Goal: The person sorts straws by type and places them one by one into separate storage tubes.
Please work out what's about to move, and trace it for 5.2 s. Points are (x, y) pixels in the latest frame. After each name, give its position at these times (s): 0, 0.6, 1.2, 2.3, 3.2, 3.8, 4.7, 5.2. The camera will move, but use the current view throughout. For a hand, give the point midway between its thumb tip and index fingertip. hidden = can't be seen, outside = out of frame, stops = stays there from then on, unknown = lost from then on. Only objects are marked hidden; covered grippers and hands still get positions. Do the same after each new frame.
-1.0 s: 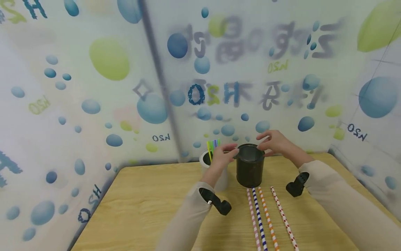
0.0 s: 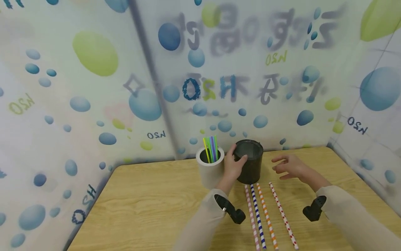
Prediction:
white straw with red dots: (284, 215) (284, 215) (283, 215) (284, 215) (272, 168) (258, 136) (247, 135) (245, 141)
right hand: (269, 166) (272, 183) (269, 188) (270, 188) (262, 142) (250, 112) (240, 114) (240, 130)

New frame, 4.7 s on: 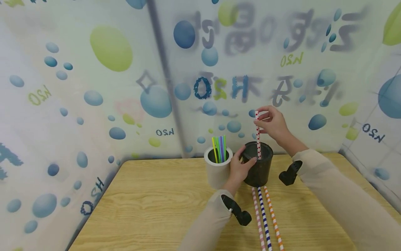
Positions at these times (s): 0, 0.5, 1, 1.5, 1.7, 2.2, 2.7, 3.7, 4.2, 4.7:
white straw with red dots: (258, 137) (255, 143) (253, 147) stops
right hand: (252, 115) (251, 132) (248, 139) (248, 139) (248, 140) (249, 140) (257, 148) (265, 172) (264, 180) (266, 186)

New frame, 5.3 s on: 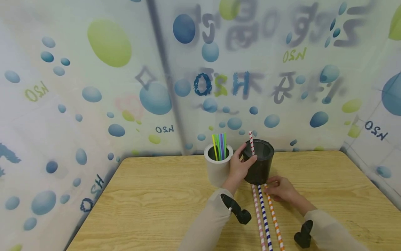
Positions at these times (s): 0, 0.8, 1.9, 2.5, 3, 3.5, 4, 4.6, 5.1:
orange and white striped straw: (274, 217) (275, 217) (278, 203) (280, 184) (278, 162) (275, 140) (273, 126) (269, 136) (262, 145)
right hand: (263, 187) (263, 188) (272, 171) (276, 152) (277, 135) (273, 114) (271, 101) (267, 117) (257, 131)

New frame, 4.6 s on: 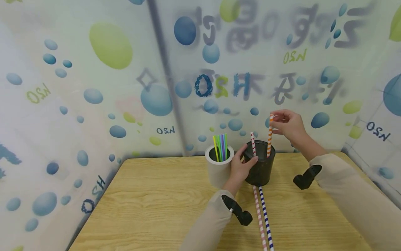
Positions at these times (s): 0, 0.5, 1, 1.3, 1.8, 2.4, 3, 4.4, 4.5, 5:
orange and white striped straw: (270, 137) (263, 146) (258, 145) stops
right hand: (267, 118) (258, 132) (253, 135) (252, 135) (257, 134) (266, 145) (267, 168) (258, 190) stops

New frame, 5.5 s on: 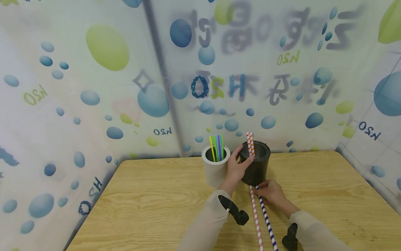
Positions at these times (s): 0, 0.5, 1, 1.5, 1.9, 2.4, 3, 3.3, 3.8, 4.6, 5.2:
blue and white striped straw: (266, 218) (271, 217) (271, 214) (273, 199) (274, 176) (272, 146) (266, 127) (265, 133) (263, 142) (257, 145) (254, 145)
right hand: (254, 190) (258, 189) (262, 184) (268, 169) (271, 148) (270, 119) (266, 103) (265, 113) (261, 129) (253, 134) (249, 136)

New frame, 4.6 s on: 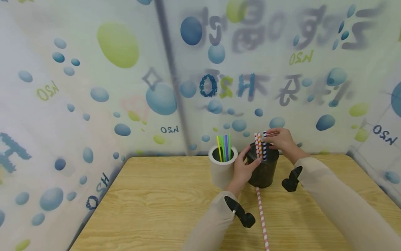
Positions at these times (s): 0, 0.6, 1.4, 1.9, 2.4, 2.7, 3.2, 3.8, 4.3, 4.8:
right hand: (261, 135) (257, 137) (262, 139) (268, 153) (266, 176) (262, 181) (258, 189) (256, 191) stops

